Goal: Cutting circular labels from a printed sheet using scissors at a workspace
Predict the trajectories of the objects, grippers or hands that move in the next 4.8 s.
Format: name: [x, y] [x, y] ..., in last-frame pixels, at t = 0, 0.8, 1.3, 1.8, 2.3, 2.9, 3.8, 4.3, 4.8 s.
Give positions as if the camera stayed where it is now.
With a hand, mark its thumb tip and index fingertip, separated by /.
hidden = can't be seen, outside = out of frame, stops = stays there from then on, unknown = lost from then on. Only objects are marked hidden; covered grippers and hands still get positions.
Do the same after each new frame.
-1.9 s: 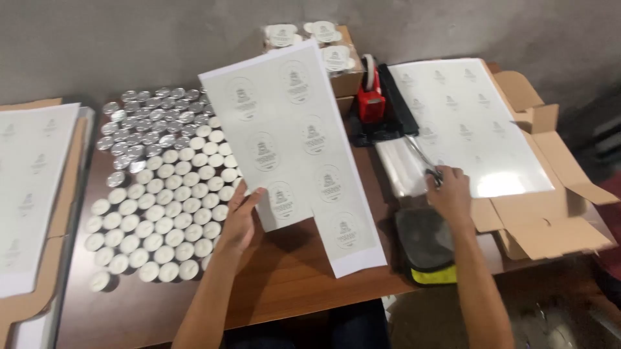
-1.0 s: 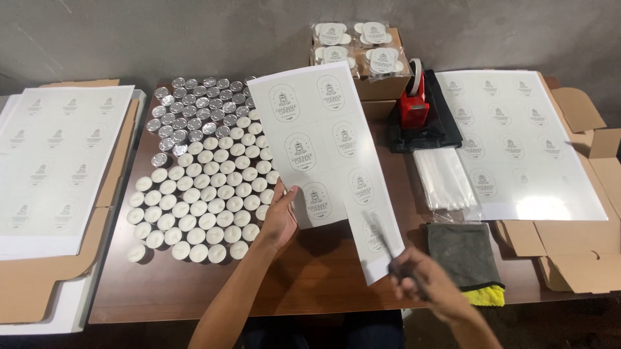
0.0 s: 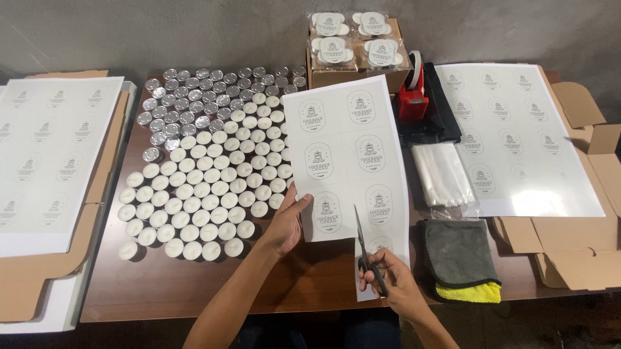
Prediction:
partly cut printed label sheet: [345, 171] [349, 176] [347, 176] [349, 180] [352, 182] [352, 184] [360, 186] [343, 188] [344, 187]
black-handled scissors: [365, 255] [365, 247] [363, 245] [363, 244] [364, 241] [365, 238] [367, 233] [356, 242] [356, 240]
left hand: [309, 195]/[305, 176] [314, 200]/[304, 182] [314, 199]/[309, 179] [315, 200]/[313, 180] [317, 202]/[312, 182] [318, 203]/[315, 183] [323, 206]/[322, 185] [321, 197]/[318, 186] [323, 200]/[318, 183]
right hand: [364, 274]/[369, 269] [362, 265]/[370, 267] [360, 261]/[367, 261] [360, 261]/[370, 264] [358, 257]/[366, 258] [360, 251]/[364, 257] [362, 244]/[368, 251] [355, 260]/[363, 257] [352, 256]/[361, 254]

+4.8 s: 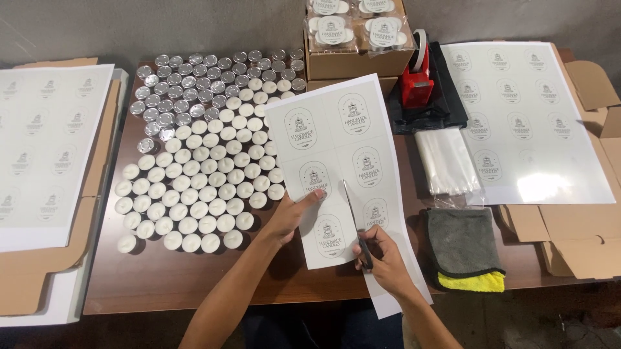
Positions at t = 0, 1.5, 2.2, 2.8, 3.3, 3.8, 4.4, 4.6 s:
partly cut printed label sheet: [344, 177] [350, 170] [362, 191] [361, 192] [360, 193] [360, 193] [368, 187] [366, 187]
black-handled scissors: [357, 231] [383, 238] [393, 227] [391, 228] [390, 227] [389, 226] [392, 214] [389, 213]
left hand: [322, 191]/[318, 173] [328, 209]/[331, 191] [338, 220]/[338, 201] [336, 220]/[337, 202] [335, 220]/[338, 202] [341, 223]/[342, 203] [332, 214]/[331, 207] [335, 212]/[337, 214]
right hand: [353, 247]/[363, 245] [391, 264]/[395, 252] [402, 247]/[401, 237] [398, 248]/[398, 239] [399, 249]/[398, 239] [394, 248]/[396, 236] [405, 228]/[406, 218] [398, 229]/[399, 216]

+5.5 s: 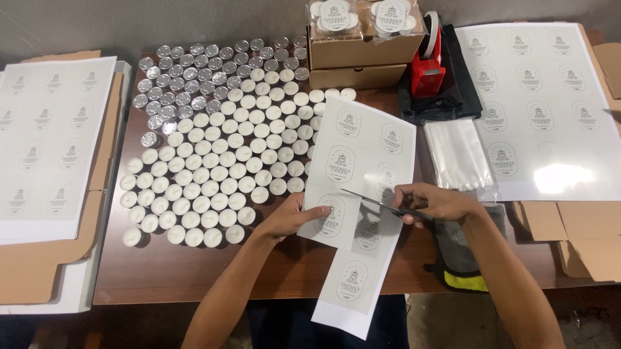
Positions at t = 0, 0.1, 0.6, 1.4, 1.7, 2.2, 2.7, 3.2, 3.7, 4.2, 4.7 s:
black-handled scissors: [388, 207] [391, 206] [380, 205] [375, 204] [371, 203] [367, 201] [363, 201] [365, 201] [383, 182] [424, 210] [431, 206]
small square printed label: hidden hidden hidden hidden hidden hidden hidden hidden [334, 220] [325, 207] [320, 201]
left hand: [332, 206]/[336, 209] [332, 207]/[336, 209] [334, 211]/[339, 211] [336, 212]/[339, 215] [338, 214]/[341, 218] [339, 213]/[343, 215] [339, 217]/[344, 219] [339, 216]/[345, 216] [335, 212]/[339, 213] [328, 201]/[333, 198] [325, 198]/[328, 192]
right hand: [401, 223]/[400, 217] [404, 220]/[401, 216] [392, 221]/[395, 216] [384, 219]/[389, 210] [384, 216]/[387, 208] [381, 216]/[384, 205] [374, 216]/[376, 207] [373, 214]/[376, 203] [394, 202]/[393, 187] [429, 236]/[438, 230] [425, 225]/[437, 220]

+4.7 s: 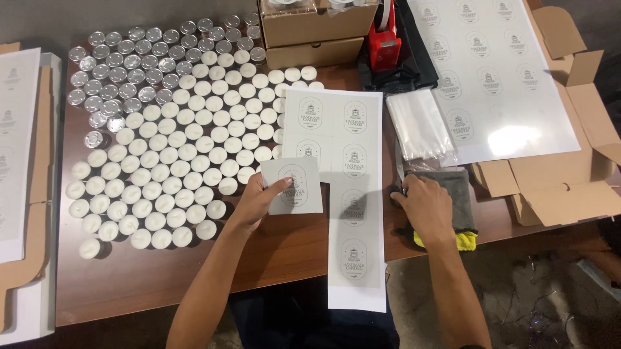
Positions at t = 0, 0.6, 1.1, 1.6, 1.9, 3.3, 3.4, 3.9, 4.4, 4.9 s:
partly cut printed label sheet: [337, 167] [338, 169] [338, 167] [335, 164] [336, 162] [500, 111] stops
small square printed label: [292, 185] [290, 185] [289, 185] [291, 185] [291, 185] [289, 164] [289, 164] [293, 162] [298, 163] [288, 158]
left hand: [297, 181]/[299, 175] [295, 179]/[296, 176] [295, 178]/[294, 180] [295, 180]/[297, 175] [294, 180]/[297, 176] [274, 167]/[277, 153] [278, 169]/[278, 154] [285, 168]/[285, 155] [291, 170]/[290, 162] [280, 167]/[281, 154]
right hand: [396, 196]/[406, 190] [348, 158]/[387, 147] [338, 152]/[384, 136] [329, 138]/[383, 110] [344, 134]/[387, 96] unknown

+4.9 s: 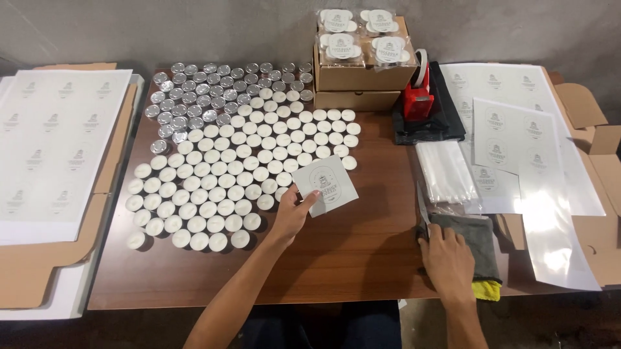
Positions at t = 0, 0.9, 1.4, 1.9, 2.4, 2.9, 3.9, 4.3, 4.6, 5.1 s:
black-handled scissors: [422, 211] [402, 218] [334, 215] [334, 213] [338, 214] [339, 214] [340, 213] [340, 212] [337, 213] [337, 217]
small square printed label: [325, 185] [313, 176] [309, 175] [307, 179] [313, 183] [315, 185] [316, 187] [316, 184] [312, 187] [309, 187]
left hand: [318, 192]/[319, 181] [308, 188]/[305, 178] [314, 181]/[306, 177] [317, 190]/[306, 181] [323, 197]/[312, 183] [325, 199]/[315, 184] [322, 202]/[313, 183] [323, 193]/[317, 181] [325, 191]/[316, 184] [325, 190]/[317, 189]
right hand: [423, 241]/[432, 232] [396, 238]/[388, 225] [324, 233]/[335, 224] [325, 231]/[334, 226] [328, 232]/[337, 225] [328, 230]/[338, 223] [330, 230]/[339, 224] [330, 231]/[340, 225] [325, 233]/[337, 226] [326, 237]/[339, 230]

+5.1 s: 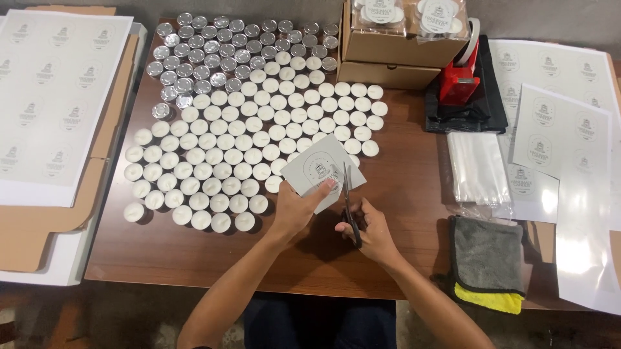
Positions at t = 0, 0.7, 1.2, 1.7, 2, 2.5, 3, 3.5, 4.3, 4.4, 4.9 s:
small square printed label: [322, 173] [325, 174] [323, 176] [324, 179] [324, 180] [327, 183] [329, 184] [330, 185] [329, 188] stops
left hand: [339, 179]/[330, 175] [337, 183]/[327, 170] [341, 185]/[330, 171] [336, 190]/[330, 174] [336, 191]/[331, 176] [339, 193]/[334, 178] [341, 196]/[338, 180] [342, 194]/[337, 183] [345, 184]/[333, 183] [344, 185]/[333, 182] [341, 191]/[332, 182]

